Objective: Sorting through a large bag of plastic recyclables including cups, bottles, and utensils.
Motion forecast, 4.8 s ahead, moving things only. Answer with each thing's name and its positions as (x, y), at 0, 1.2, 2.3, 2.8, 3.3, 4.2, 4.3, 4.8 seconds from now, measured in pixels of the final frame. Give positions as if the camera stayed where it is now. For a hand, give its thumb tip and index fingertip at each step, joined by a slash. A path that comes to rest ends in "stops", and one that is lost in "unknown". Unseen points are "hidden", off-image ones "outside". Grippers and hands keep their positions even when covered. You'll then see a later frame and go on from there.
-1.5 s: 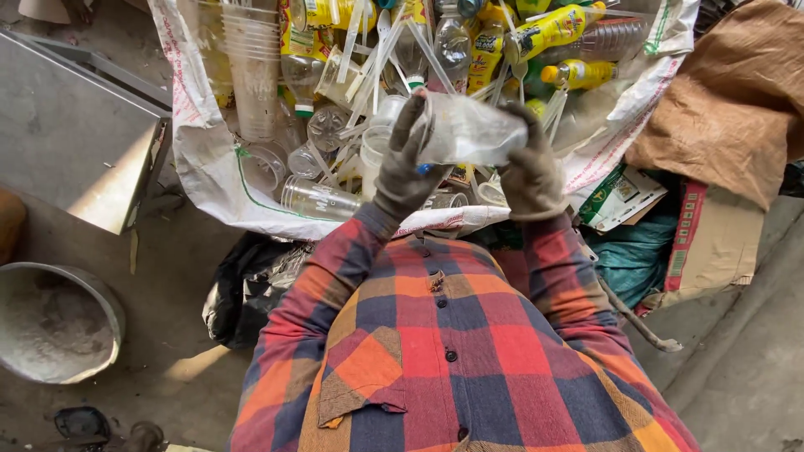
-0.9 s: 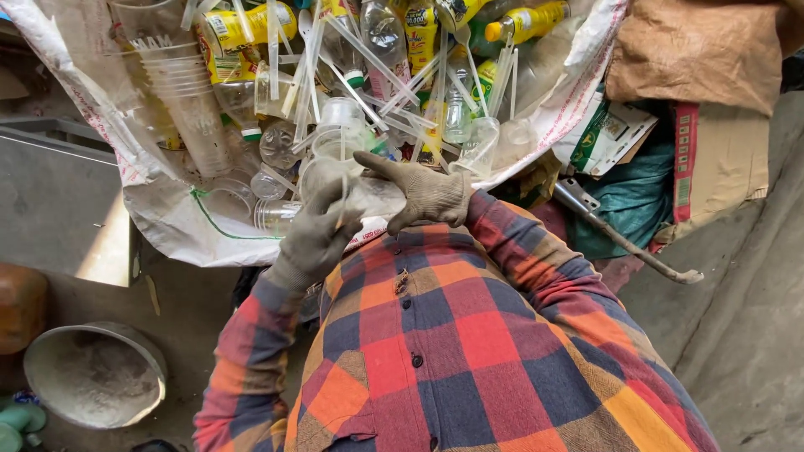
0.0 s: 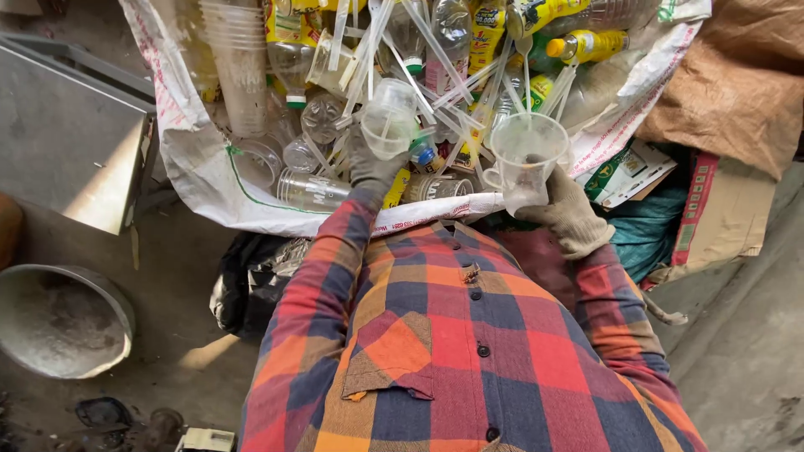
stack of clear plastic cups: (525, 158) (431, 161) (407, 171) (407, 175) (389, 193) (389, 184) (361, 184) (343, 151)
wide clear printed plastic cup: (504, 158) (504, 158) (520, 166) (461, 163) (440, 173) (488, 154) (515, 138) (484, 135)
left hand: (412, 160)/(364, 118) (423, 162)/(407, 102) (410, 198)/(372, 145) (408, 197)/(378, 158) (388, 198)/(362, 165) (388, 194)/(351, 162) (362, 180)/(366, 162) (324, 140)/(345, 106)
right hand: (517, 216)/(527, 160) (420, 206)/(431, 130) (536, 172)/(536, 160) (461, 146)/(479, 135) (436, 170)/(434, 163) (492, 168)/(487, 137) (498, 145)/(499, 111) (506, 145)/(504, 114)

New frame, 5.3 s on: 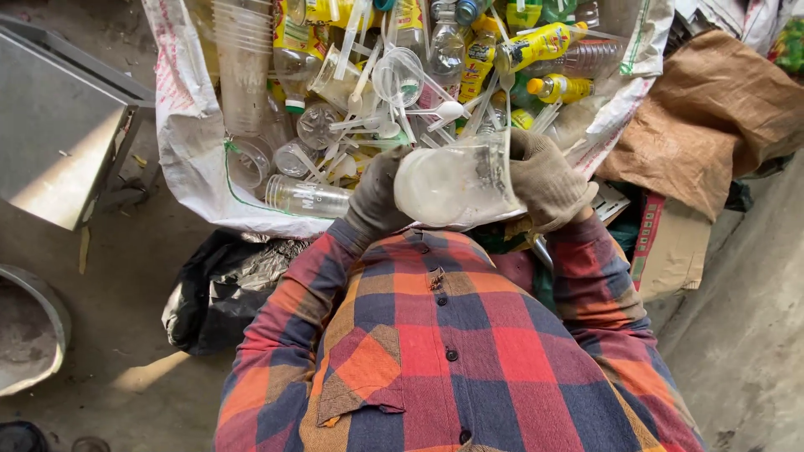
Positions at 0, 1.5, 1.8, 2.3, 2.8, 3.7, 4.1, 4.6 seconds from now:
stack of clear plastic cups: (437, 185) (433, 198) (577, 125) (572, 88) (561, 82) (538, 71) stops
bundle of plastic straws and spoons: hidden hidden hidden hidden hidden hidden (438, 26) (457, 89)
left hand: (431, 204)/(415, 151) (440, 219)/(433, 175) (419, 208)/(403, 155) (429, 196)/(419, 159) (417, 195)/(404, 165) (408, 145)/(392, 118) (470, 59)/(427, 25) (476, 81)/(447, 62)
right hand: (488, 158)/(485, 146) (436, 183)/(431, 159) (616, 142)/(622, 130) (593, 77)/(599, 64) (526, 85)/(530, 85) outside (588, 28)/(586, 26) (560, 132)/(557, 127)

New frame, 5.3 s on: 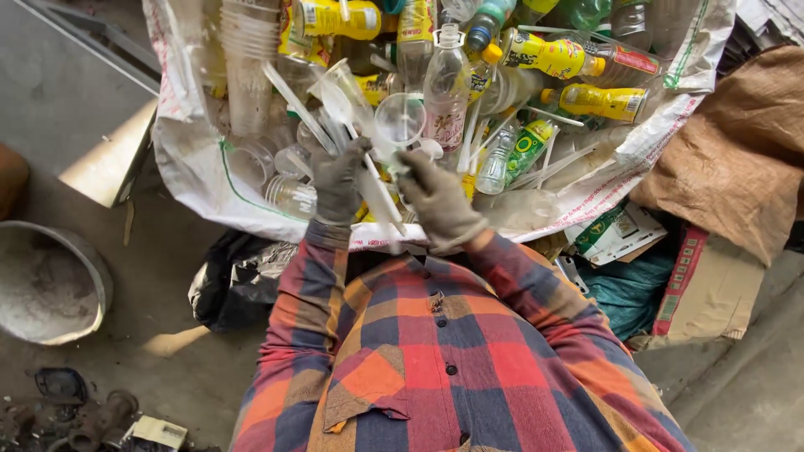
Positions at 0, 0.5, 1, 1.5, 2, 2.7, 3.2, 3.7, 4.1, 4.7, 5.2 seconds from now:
clear round-rimmed plastic cup: (401, 121) (397, 123) (563, 70) hidden hidden hidden hidden hidden hidden hidden hidden
bundle of plastic straws and spoons: (352, 151) (311, 179) (323, 177) (360, 196) (344, 160) (351, 173) (416, 157) (403, 162) (364, 166) (371, 184) (408, 174)
left hand: (361, 144)/(359, 135) (327, 170)/(325, 162) (332, 157)/(336, 154) (370, 208)/(371, 202) (364, 172)/(361, 167) (371, 183)/(368, 180) (430, 172)/(428, 154) (425, 194)/(416, 172) (372, 174)/(379, 163) (383, 195)/(379, 175) (421, 181)/(419, 160)
right hand: (404, 183)/(402, 154) (392, 173)/(399, 142) (541, 94)/(587, 75) (484, 182)/(493, 162) (497, 142)/(525, 156) (505, 146)/(518, 144) (458, 173)/(460, 154) (396, 214)/(412, 190) (530, 188)/(551, 184) (513, 189)/(515, 188) (563, 154)/(555, 153)

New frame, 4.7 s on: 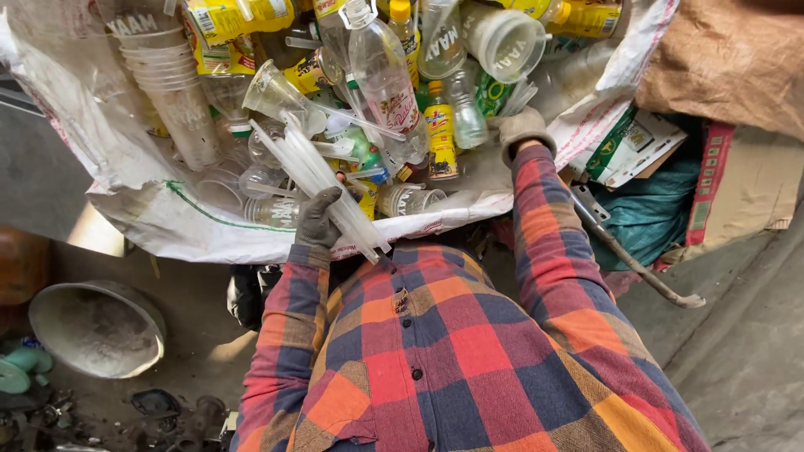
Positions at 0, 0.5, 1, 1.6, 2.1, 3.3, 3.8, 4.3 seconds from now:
bundle of plastic straws and spoons: (320, 186) (344, 170) (339, 152) (326, 175) (263, 207) (277, 200) (348, 131) (375, 151)
clear bottle with pink label: (383, 85) (383, 85) (383, 85) (383, 85) (479, 49) (494, 65) stops
left hand: (335, 193)/(327, 171) (359, 174)/(352, 149) (372, 179)/(368, 150) (342, 195)/(333, 149) (259, 232)/(284, 186) (276, 218)/(293, 176) (377, 144)/(388, 127) (398, 187)/(383, 143)
right hand: (495, 118)/(498, 114) (505, 88)/(497, 88) (340, 159)/(343, 111) (327, 158)/(328, 112) (400, 87)/(428, 57) (394, 105)/(411, 95) (360, 152)/(365, 131) (377, 217)/(406, 143)

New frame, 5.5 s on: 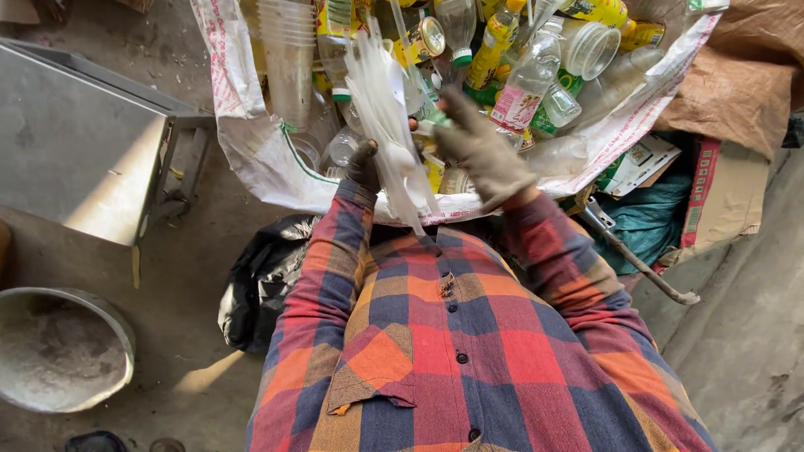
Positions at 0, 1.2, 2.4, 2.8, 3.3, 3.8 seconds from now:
bundle of plastic straws and spoons: (387, 132) (320, 192) (323, 212) (321, 207) (322, 202) (327, 203)
green-label bottle with blue cap: (444, 126) (444, 126) (444, 126) (444, 126) (448, 107) hidden
left hand: (372, 142)/(405, 119) (307, 217)/(330, 172) (312, 234)/(343, 198) (313, 228)/(337, 190) (310, 225)/(338, 187) (317, 225)/(340, 187)
right hand: (436, 128)/(446, 85) (466, 158)/(469, 152) (365, 157)/(357, 131) (392, 169)/(384, 155) (453, 151)/(457, 145) (376, 53)/(384, 42)

